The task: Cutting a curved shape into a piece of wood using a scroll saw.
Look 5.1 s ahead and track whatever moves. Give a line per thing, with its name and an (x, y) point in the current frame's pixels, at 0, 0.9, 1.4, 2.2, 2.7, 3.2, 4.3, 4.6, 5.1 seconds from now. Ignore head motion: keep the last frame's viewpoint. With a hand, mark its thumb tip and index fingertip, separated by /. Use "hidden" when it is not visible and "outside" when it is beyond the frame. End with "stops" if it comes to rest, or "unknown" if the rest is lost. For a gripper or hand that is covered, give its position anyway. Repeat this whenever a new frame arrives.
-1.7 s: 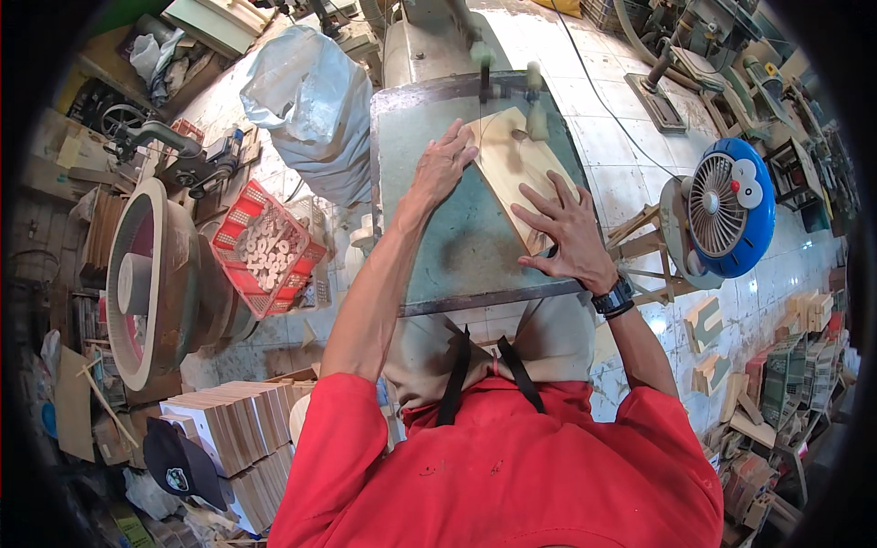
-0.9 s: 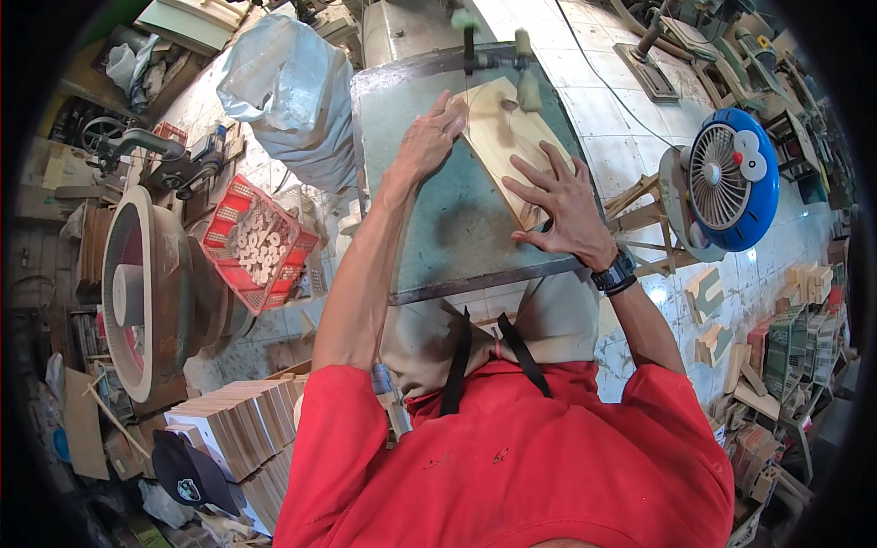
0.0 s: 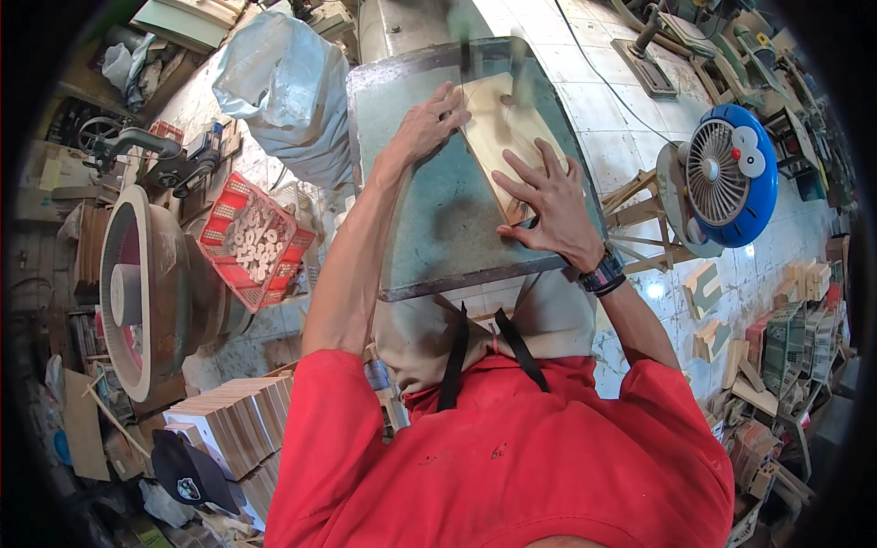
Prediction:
pale wooden block with curved edge: (515, 145) (512, 146) (510, 146) (540, 163) (514, 204) (515, 168) (511, 152) stops
left hand: (465, 114)/(458, 94) (465, 114)/(458, 92) (464, 115)/(458, 94) (359, 169)/(344, 151) (445, 276)/(400, 225) (496, 236)/(481, 192) (483, 212)/(478, 172) unknown

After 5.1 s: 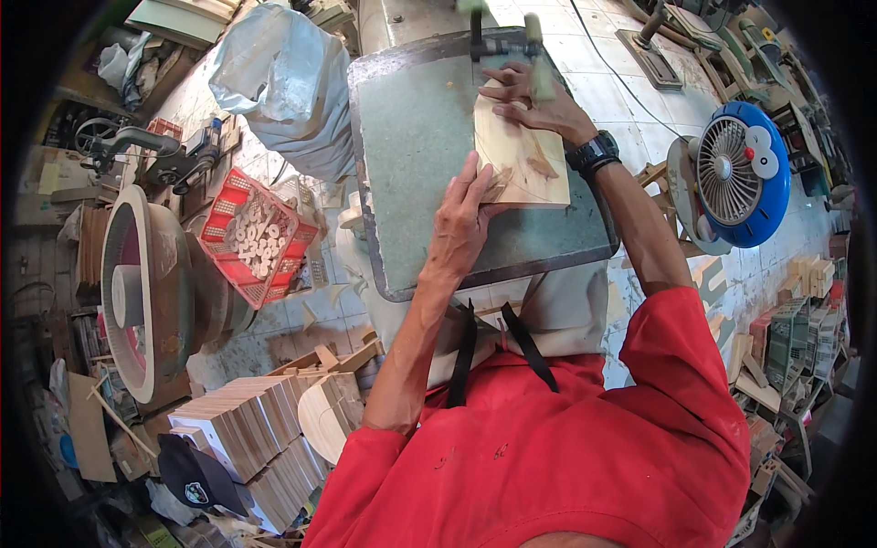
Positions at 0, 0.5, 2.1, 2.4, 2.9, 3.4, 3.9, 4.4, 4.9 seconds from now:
left hand: (492, 204)/(491, 166) (501, 203)/(491, 167) (497, 200)/(492, 164) (494, 196)/(490, 161) (502, 197)/(492, 162) (498, 196)/(489, 161) (487, 192)/(488, 155) stops

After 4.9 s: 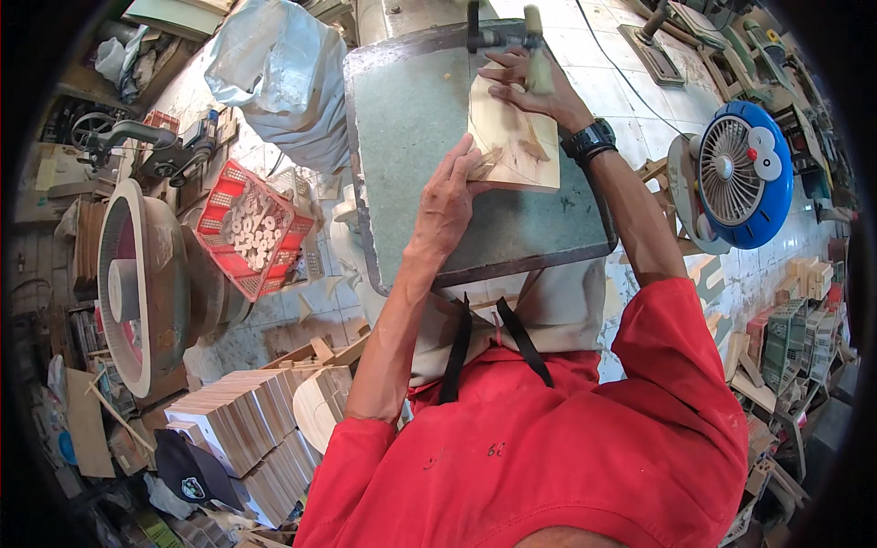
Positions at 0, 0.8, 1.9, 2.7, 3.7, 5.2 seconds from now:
left hand: (482, 182)/(475, 153) (465, 177)/(475, 147) (464, 173)/(469, 141) (461, 172)/(468, 140) (462, 166)/(466, 135) (456, 163)/(460, 137)
right hand: (488, 91)/(486, 68) (491, 91)/(485, 72) (490, 87)/(487, 67) (491, 87)/(491, 67) (491, 83)/(491, 63) (500, 76)/(501, 58)

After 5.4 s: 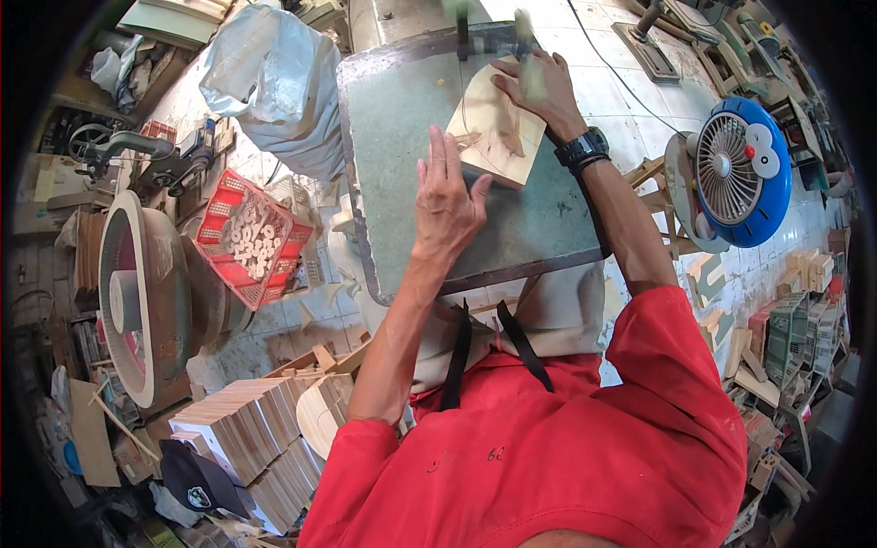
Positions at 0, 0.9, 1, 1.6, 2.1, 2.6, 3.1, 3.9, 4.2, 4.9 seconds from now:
left hand: (490, 179)/(452, 136) (520, 186)/(439, 130) (518, 186)/(439, 130) (518, 185)/(441, 127) stops
right hand: (496, 80)/(498, 61) (496, 85)/(502, 65) (497, 85)/(502, 64) (499, 80)/(505, 59) (501, 82)/(506, 61) (504, 82)/(509, 61) (482, 118)/(466, 102) (480, 113)/(468, 99) stops

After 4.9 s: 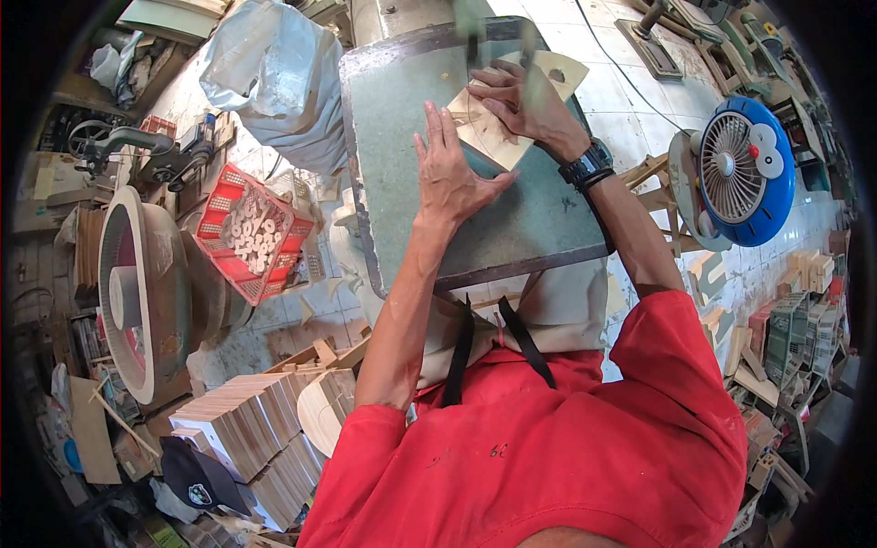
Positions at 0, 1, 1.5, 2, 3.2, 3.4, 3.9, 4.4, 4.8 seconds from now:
right hand: (485, 103)/(472, 88) (485, 101)/(472, 83) (481, 99)/(470, 83) (488, 98)/(475, 81) (512, 159)/(482, 121) (510, 159)/(480, 119) (508, 156)/(481, 117) stops

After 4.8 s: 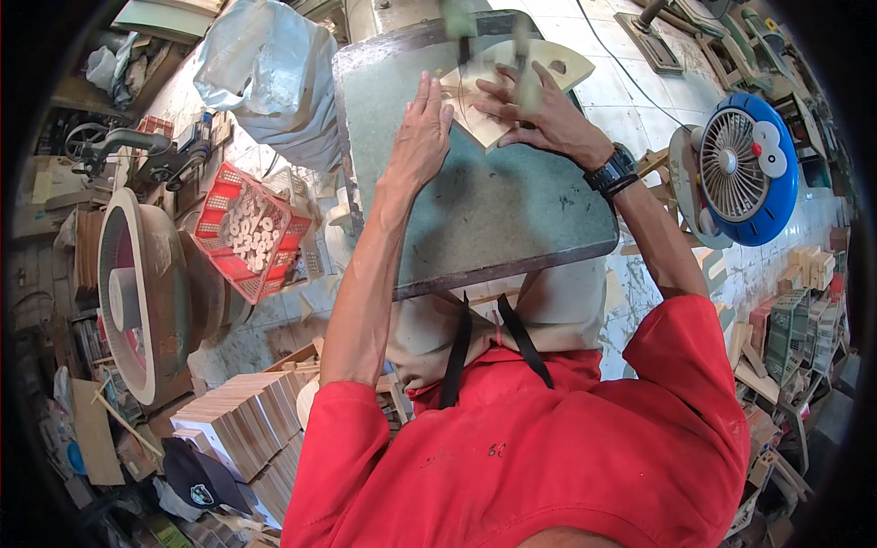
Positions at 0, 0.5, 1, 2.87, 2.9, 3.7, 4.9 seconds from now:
pale wooden block with curved edge: (510, 86) (510, 85) (507, 82) (569, 140) (568, 145) (520, 239) (440, 178)
left hand: (449, 106)/(436, 81) (447, 101)/(434, 75) (455, 98)/(435, 72) (317, 241)/(308, 238) (314, 257)/(306, 254) (494, 255)/(448, 217) (441, 235)/(449, 137)
right hand: (501, 149)/(473, 108) (498, 145)/(470, 105) (495, 142)/(468, 100) (613, 111)/(616, 96) (618, 120)/(620, 105) (588, 263)/(596, 252) (470, 226)/(489, 139)

